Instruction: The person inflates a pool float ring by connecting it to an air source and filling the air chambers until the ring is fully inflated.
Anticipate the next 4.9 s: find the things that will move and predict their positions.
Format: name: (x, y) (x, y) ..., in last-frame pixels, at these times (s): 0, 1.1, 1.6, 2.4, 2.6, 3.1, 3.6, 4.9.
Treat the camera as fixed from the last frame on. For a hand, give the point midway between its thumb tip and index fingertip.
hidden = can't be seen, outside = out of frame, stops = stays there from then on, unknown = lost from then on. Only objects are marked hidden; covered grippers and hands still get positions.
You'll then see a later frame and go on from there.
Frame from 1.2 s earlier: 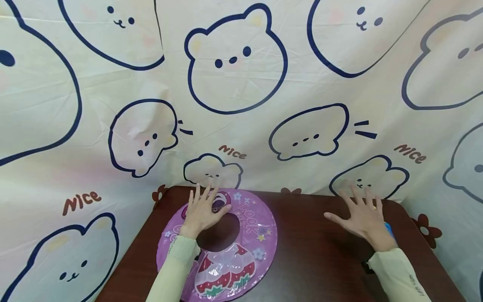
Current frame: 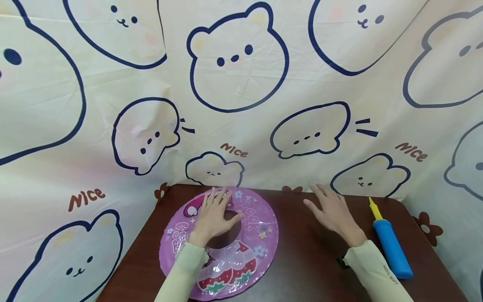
left hand: (232, 204) (244, 214) (250, 223) (254, 232) stops
right hand: (304, 194) (268, 211) (262, 220) (256, 228) (257, 227) (259, 226) stops

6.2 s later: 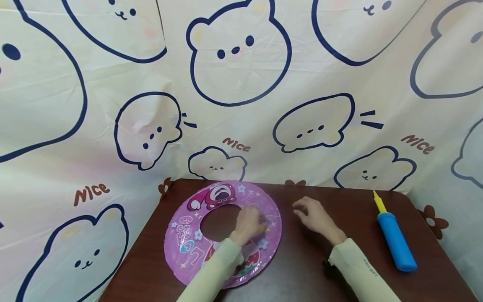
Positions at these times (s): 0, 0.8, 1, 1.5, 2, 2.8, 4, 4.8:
blue hand pump with yellow nozzle: (393, 233) (393, 233) (393, 233) (392, 235) (395, 234) (392, 231) (371, 221) (343, 212)
right hand: (289, 210) (343, 211) (358, 214) (380, 224) (386, 232) (385, 232) (361, 218) (331, 214)

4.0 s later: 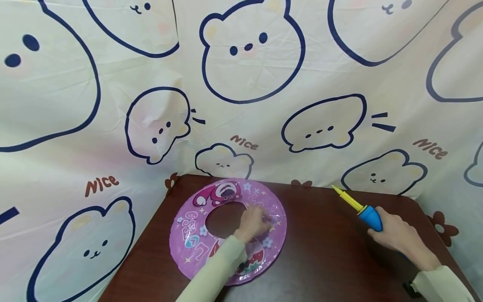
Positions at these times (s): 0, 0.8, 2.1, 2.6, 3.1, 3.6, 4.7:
blue hand pump with yellow nozzle: (380, 224) (351, 214) (324, 218) (322, 218) (318, 212) (307, 199) (300, 195)
right hand: (368, 221) (338, 216) (312, 221) (312, 220) (308, 216) (299, 205) (295, 202)

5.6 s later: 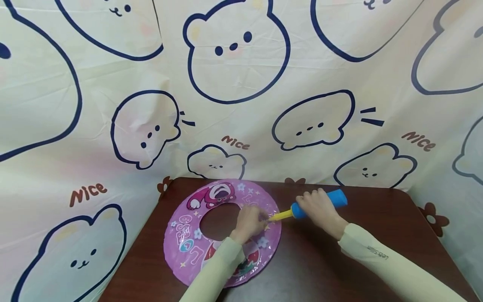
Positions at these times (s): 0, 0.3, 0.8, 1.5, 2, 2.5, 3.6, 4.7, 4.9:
blue hand pump with yellow nozzle: (311, 206) (313, 209) (316, 215) (317, 219) (330, 217) (341, 220) (316, 221) (322, 220) (315, 221)
left hand: (264, 221) (264, 221) (274, 217) (286, 223) stops
right hand: (302, 208) (310, 208) (313, 215) (313, 221) (333, 217) (347, 220) (315, 218) (321, 217) (314, 218)

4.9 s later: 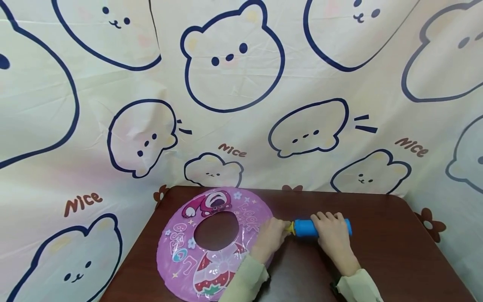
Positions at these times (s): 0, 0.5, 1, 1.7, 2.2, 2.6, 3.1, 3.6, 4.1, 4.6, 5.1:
blue hand pump with yellow nozzle: (313, 227) (340, 224) (323, 226) (336, 225) (327, 225) (315, 230) (341, 223) (319, 226) (330, 223) (329, 223) (317, 225)
right hand: (312, 224) (343, 221) (323, 222) (340, 223) (329, 223) (313, 227) (346, 221) (319, 223) (334, 221) (331, 220) (319, 222)

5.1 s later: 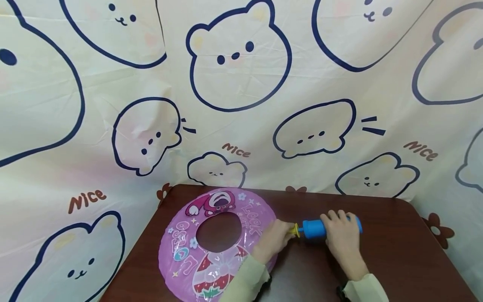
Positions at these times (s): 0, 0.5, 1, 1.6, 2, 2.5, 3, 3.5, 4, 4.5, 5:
blue hand pump with yellow nozzle: (321, 228) (348, 225) (320, 228) (344, 227) (329, 230) (331, 228) (345, 226) (316, 229) (335, 228) (343, 225) (318, 230)
right hand: (322, 224) (352, 222) (319, 224) (348, 226) (328, 229) (332, 227) (348, 224) (316, 225) (338, 227) (345, 223) (317, 226)

